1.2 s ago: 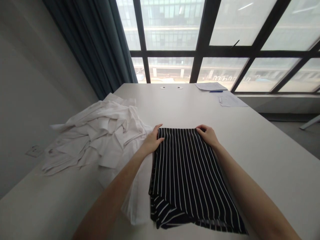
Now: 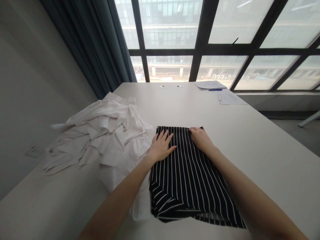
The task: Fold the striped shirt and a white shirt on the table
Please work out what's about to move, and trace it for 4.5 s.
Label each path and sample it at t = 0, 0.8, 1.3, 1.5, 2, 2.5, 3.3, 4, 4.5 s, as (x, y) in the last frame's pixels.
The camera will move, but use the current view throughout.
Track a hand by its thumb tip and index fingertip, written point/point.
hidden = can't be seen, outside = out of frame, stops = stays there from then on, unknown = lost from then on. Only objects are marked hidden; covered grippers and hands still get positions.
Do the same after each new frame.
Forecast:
left hand: (176, 146)/(172, 134) (177, 139)/(176, 130) (178, 141)/(173, 130) (174, 141)/(168, 130) (169, 142)/(173, 136) (175, 151)/(176, 136) (174, 149)/(176, 138) (173, 148)/(173, 136) (171, 147)/(173, 136)
right hand: (193, 133)/(187, 131) (182, 138)/(181, 129) (185, 138)/(181, 130) (186, 138)/(184, 130) (191, 147)/(183, 140) (197, 219)/(178, 195) (169, 222)/(151, 205) (188, 146)/(181, 141) (195, 135)/(191, 130)

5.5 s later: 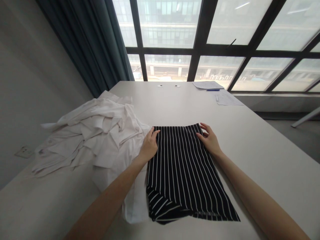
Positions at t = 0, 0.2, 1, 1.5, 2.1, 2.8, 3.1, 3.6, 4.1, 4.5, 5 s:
left hand: (154, 139)/(160, 131) (153, 139)/(159, 130) (152, 136)/(157, 132) (153, 137)/(157, 133) (161, 142)/(168, 138) (161, 142)/(166, 136) (161, 141)/(164, 134) (157, 139)/(163, 134) stops
right hand: (197, 133)/(200, 124) (198, 132)/(200, 124) (199, 131)/(199, 126) (200, 133)/(197, 127) (194, 137)/(188, 135) (195, 136)/(189, 132) (194, 136)/(190, 131) (195, 139)/(187, 137) (193, 138)/(186, 134) (193, 137)/(188, 133) (194, 137)/(189, 132)

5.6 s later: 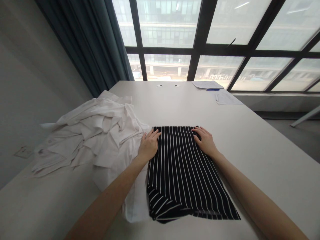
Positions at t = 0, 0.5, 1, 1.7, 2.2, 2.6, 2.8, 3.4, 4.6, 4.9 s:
left hand: (156, 139)/(162, 133) (173, 149)/(176, 144) (184, 168)/(187, 151) unknown
right hand: (195, 135)/(191, 131) (197, 133)/(196, 126) (199, 134)/(196, 128) (188, 140)/(186, 131) (191, 141)/(185, 134) (189, 163)/(182, 151) (191, 171)/(184, 157) (200, 209)/(191, 172) (187, 143)/(183, 139) (186, 145)/(182, 136)

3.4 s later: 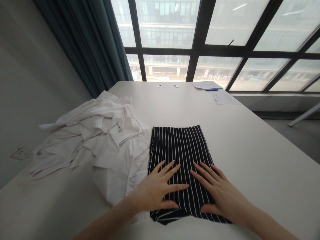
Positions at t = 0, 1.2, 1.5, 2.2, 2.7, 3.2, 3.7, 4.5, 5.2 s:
left hand: (178, 210)/(189, 186) (179, 147)/(180, 138) (181, 149)/(180, 137) (167, 138)/(164, 130) (160, 136)/(162, 127) (160, 136)/(163, 127) (163, 137)/(168, 131) (179, 147)/(178, 135) (178, 146)/(177, 135)
right hand: (201, 209)/(192, 172) (187, 143)/(183, 139) (187, 145)/(183, 136) (195, 136)/(196, 126) (197, 134)/(201, 124) (200, 137)/(199, 126) (201, 136)/(197, 128) (193, 140)/(190, 132) (193, 140)/(187, 135)

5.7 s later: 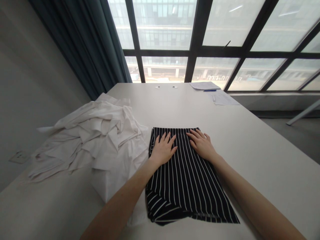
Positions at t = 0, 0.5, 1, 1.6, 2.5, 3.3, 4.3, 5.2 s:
left hand: (177, 146)/(176, 135) (169, 141)/(165, 132) (168, 140)/(163, 131) (167, 141)/(164, 132) (179, 129)/(180, 130) (178, 130)/(178, 128) (159, 130)/(157, 129) (157, 128)/(156, 127)
right hand: (191, 140)/(187, 134) (192, 139)/(194, 131) (194, 137)/(193, 127) (195, 136)/(197, 124) (196, 134)/(197, 126) (195, 128)/(195, 127) (196, 128)/(196, 129) (200, 126)/(198, 129)

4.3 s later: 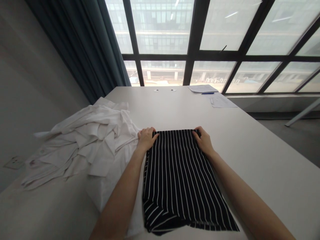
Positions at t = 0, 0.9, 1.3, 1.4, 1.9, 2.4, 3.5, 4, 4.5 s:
left hand: (157, 133)/(155, 133) (155, 131)/(153, 131) (154, 133)/(152, 132) (153, 133)/(152, 132) (151, 133)/(152, 128) (177, 146)/(177, 137) (165, 145)/(161, 134) (170, 157)/(172, 147) (168, 169)/(169, 153)
right hand: (194, 132)/(193, 132) (197, 129)/(196, 133) (196, 130)/(197, 131) (198, 130)/(198, 129) (186, 140)/(182, 137) (183, 141)/(180, 134) (188, 142)/(188, 133) (183, 155)/(180, 145) (182, 157)/(180, 146)

